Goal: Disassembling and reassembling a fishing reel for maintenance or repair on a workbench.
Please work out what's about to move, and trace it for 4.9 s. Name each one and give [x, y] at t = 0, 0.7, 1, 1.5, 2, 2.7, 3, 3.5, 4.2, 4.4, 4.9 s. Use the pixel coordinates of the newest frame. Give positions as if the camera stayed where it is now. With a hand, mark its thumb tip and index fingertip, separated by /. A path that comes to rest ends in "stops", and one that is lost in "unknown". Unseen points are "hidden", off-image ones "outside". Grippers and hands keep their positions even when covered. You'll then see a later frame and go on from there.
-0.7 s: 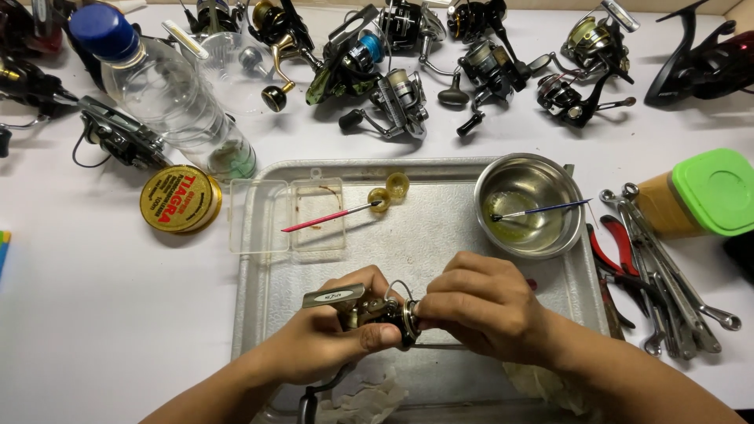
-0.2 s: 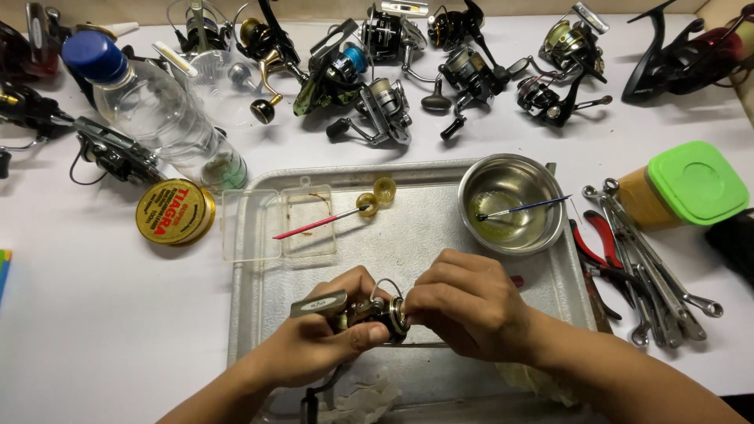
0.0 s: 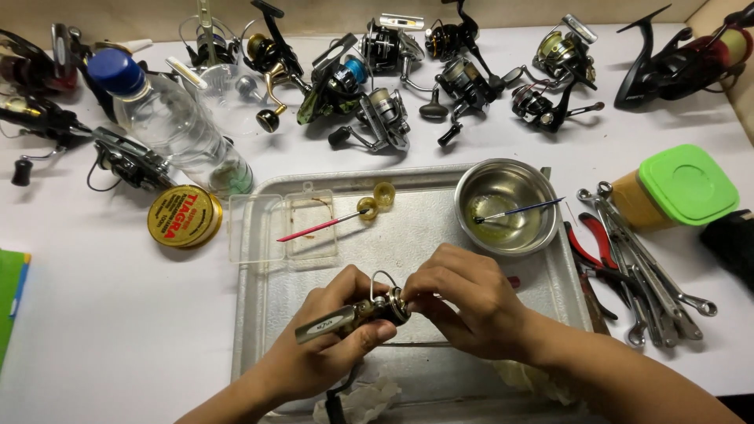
small black and metallic spinning fishing reel: [368, 312] [364, 298] [365, 309] [411, 322] [403, 318] [408, 330] [412, 333] [419, 338] [419, 356] [420, 354] [413, 343]
left hand: [388, 328]/[378, 307] [385, 330]/[347, 298] [344, 323]/[360, 321] [382, 359]/[393, 364] [393, 381]/[404, 391] [408, 407]/[414, 415] [414, 413]/[419, 420] [418, 423]/outside outside outside outside
right hand: [408, 300]/[408, 297] [410, 392]/[411, 366] [416, 404]/[420, 399] [448, 412]/[450, 401] [462, 331]/[467, 332] [469, 350]/[483, 357] [473, 343]/[491, 348] outside [468, 335]/[453, 324] [481, 354]/[454, 327] [468, 347]/[465, 330]

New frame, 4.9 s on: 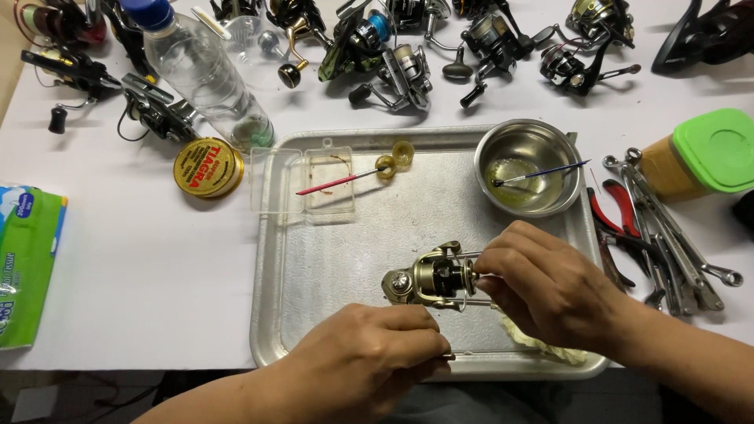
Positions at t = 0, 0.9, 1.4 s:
small black and metallic spinning fishing reel: [429, 280] [405, 243] [410, 257]
left hand: [444, 365]/[443, 361] [414, 302]/[419, 319] [413, 337]/[421, 348]
right hand: [483, 285]/[481, 271] [440, 333]/[444, 313] [457, 274]/[471, 264]

